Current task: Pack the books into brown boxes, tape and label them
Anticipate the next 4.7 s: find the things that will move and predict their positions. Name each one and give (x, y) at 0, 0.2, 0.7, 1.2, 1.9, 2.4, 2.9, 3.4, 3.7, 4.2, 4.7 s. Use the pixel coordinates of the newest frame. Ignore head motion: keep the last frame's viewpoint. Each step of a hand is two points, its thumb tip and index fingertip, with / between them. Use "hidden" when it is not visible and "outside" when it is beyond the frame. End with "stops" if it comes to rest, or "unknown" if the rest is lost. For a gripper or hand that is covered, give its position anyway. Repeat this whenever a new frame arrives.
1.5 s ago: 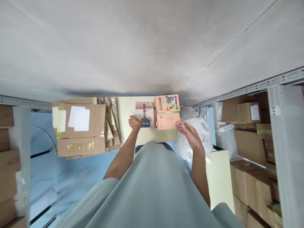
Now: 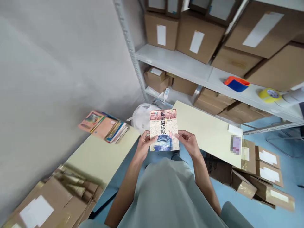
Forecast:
cream paperback book with red and blue cover art: (164, 130) (189, 120) (209, 109) (215, 109) (217, 111) stops
left hand: (159, 136)/(154, 136) (183, 123)/(177, 124) (208, 117)/(202, 115) (202, 109)/(193, 104) (206, 107)/(194, 101) (209, 106)/(198, 102) (211, 104)/(199, 100) (212, 105)/(199, 98) (212, 105)/(199, 100) (213, 104)/(199, 98) (214, 104)/(201, 100)
right hand: (175, 135)/(175, 135) (199, 126)/(197, 127) (210, 112)/(206, 113) (223, 108)/(215, 113) (227, 110)/(217, 113) (228, 110)/(219, 113) stops

